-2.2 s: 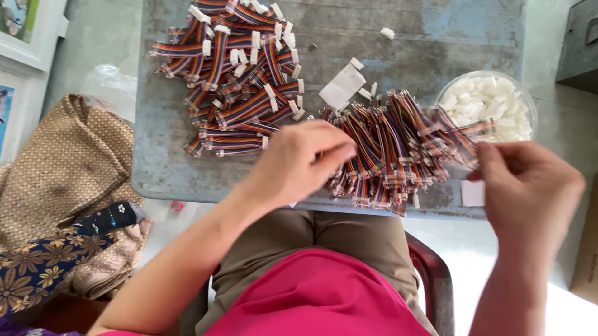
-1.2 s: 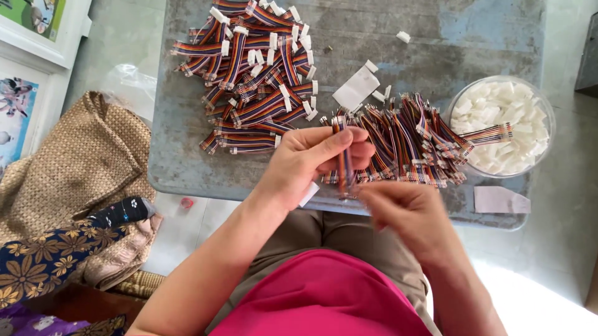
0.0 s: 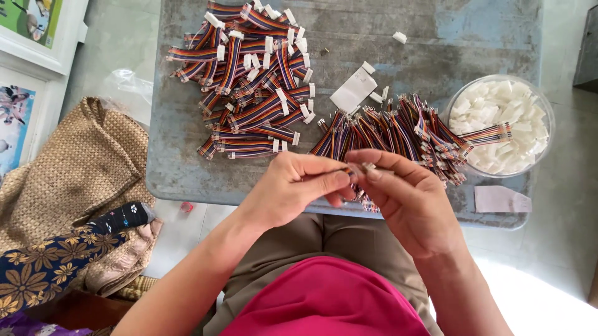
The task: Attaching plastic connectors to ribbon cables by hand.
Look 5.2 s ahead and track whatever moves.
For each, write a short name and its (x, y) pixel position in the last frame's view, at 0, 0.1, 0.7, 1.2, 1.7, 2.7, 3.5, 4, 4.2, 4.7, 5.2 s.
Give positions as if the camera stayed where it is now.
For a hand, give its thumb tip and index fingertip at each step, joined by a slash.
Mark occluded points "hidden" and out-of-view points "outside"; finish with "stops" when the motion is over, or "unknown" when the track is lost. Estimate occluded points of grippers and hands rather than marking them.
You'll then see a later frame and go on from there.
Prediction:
rainbow ribbon cable: (344, 183) (344, 185) (347, 195) (326, 202) (329, 199) (339, 184) (329, 180) (304, 157) (293, 147) (265, 122) (265, 122)
rainbow ribbon cable: (485, 135) (485, 135) (485, 135) (485, 135) (485, 135) (485, 135) (485, 135) (486, 142) (502, 125) (478, 140) (409, 143)
small white plastic connector: (370, 169) (373, 170) (362, 189) (371, 192) (370, 188) (362, 189) (349, 183) (327, 158) (318, 148) (294, 122) (294, 122)
left hand: (347, 180)/(358, 180) (348, 189)/(361, 188) (359, 202)/(367, 202) (357, 205)/(358, 209) (356, 198)/(361, 204) (349, 195)/(352, 206) (337, 183)/(333, 194) (284, 117)/(285, 89) (316, 136)/(318, 118) (419, 169)/(378, 179) (412, 163)/(427, 164)
right hand: (372, 176)/(357, 155) (373, 173)/(359, 160) (371, 192)/(363, 176) (378, 196)/(368, 182) (376, 194)/(367, 177) (359, 197)/(360, 183) (344, 186)/(348, 175) (503, 133)/(501, 131) (540, 120)/(538, 121) (511, 134)/(508, 134) (429, 175)/(425, 182)

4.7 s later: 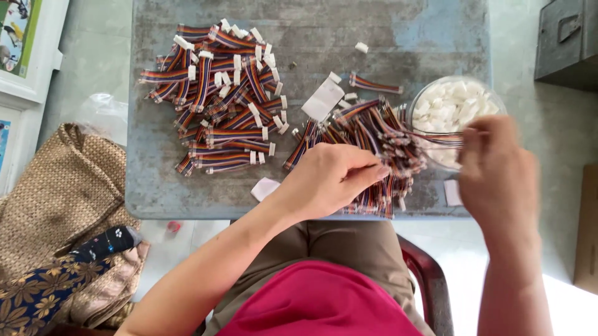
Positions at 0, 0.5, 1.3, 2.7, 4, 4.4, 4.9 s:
rainbow ribbon cable: (439, 140) (370, 147) (334, 164) (323, 228) (314, 221) (320, 219) (303, 221)
small white plastic connector: hidden hidden hidden hidden (352, 189) (334, 201) (342, 206)
left hand: (386, 170)/(349, 183) (378, 165)/(393, 165) (344, 194)/(355, 184) (346, 214)/(344, 223) (333, 214)/(344, 217) (334, 224)/(337, 229) (328, 219)/(330, 225)
right hand: (470, 132)/(468, 132) (397, 176)/(394, 183) (345, 205)/(337, 214) (351, 183)/(333, 184) (347, 199)/(337, 165) (340, 200)/(330, 195) (348, 207)/(338, 192)

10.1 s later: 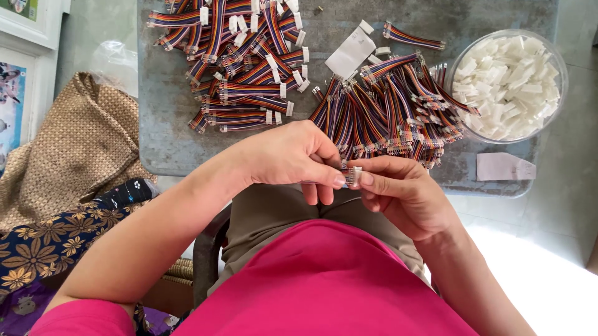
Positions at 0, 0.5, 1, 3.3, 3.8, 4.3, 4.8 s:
rainbow ribbon cable: (325, 177) (332, 168) (326, 165) (244, 79) stops
rainbow ribbon cable: (414, 39) (414, 39) (414, 39) (409, 34) (405, 37) (396, 37) (380, 104)
small white plastic connector: (356, 175) (353, 167) (349, 165) (276, 76) stops
left hand: (339, 185)/(347, 188) (345, 180)/(351, 184) (337, 176)/(337, 188) (414, 299)/(423, 305) unknown
right hand: (363, 179)/(355, 166) (352, 171)/(354, 160) (347, 168)/(348, 159) (413, 28)/(416, 20) (415, 29)/(414, 21) (390, 47)/(395, 36) (383, 117)/(381, 114)

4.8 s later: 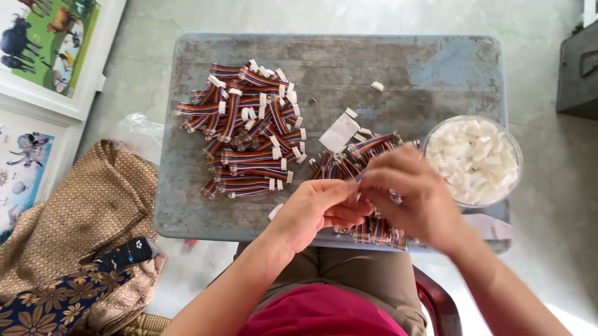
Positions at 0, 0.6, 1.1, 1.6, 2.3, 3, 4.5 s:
rainbow ribbon cable: (360, 182) (367, 183) (366, 190) (362, 189) (369, 210) (337, 226) (334, 241)
handful of white plastic connectors: hidden hidden hidden hidden (385, 247) (375, 259) (380, 259)
left hand: (352, 183)/(364, 202) (361, 203)/(364, 213) (357, 208)/(363, 218) (364, 214)/(370, 205) (364, 230)/(371, 219) (345, 209)/(356, 205) (342, 247)/(349, 247)
right hand: (365, 189)/(362, 188) (446, 160)/(458, 154) (498, 138)/(484, 138) (380, 217)/(374, 234) (353, 239)/(351, 251) (345, 257)/(343, 263) (352, 230)/(343, 215)

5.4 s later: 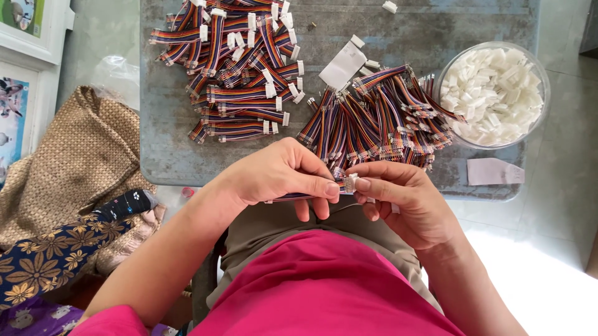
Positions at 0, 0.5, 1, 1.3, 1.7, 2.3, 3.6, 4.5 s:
rainbow ribbon cable: (304, 195) (304, 193) (323, 175) (324, 171) (328, 176) (322, 170) hidden (242, 79)
rainbow ribbon cable: (440, 108) (440, 108) (440, 108) (440, 108) (440, 108) (440, 108) (448, 105) (373, 129)
small white plastic connector: (351, 183) (349, 181) (346, 184) (350, 173) (347, 172) (341, 173) hidden hidden
handful of white plastic connectors: (393, 207) (385, 196) (378, 186) (382, 177) (380, 175) (372, 179) hidden hidden
left hand: (339, 196)/(339, 202) (335, 193)/(336, 197) (336, 187)/(342, 191) (336, 179)/(342, 191) (338, 174)/(340, 185) (331, 178)/(336, 187) (319, 114)/(322, 92) (381, 153)/(389, 148)
right hand: (361, 187)/(352, 172) (356, 185)/(350, 171) (345, 185)/(346, 177) (348, 177)/(349, 169) (347, 173)/(347, 165) (338, 176)/(341, 167) (465, 114)/(464, 114) (372, 172)/(362, 174)

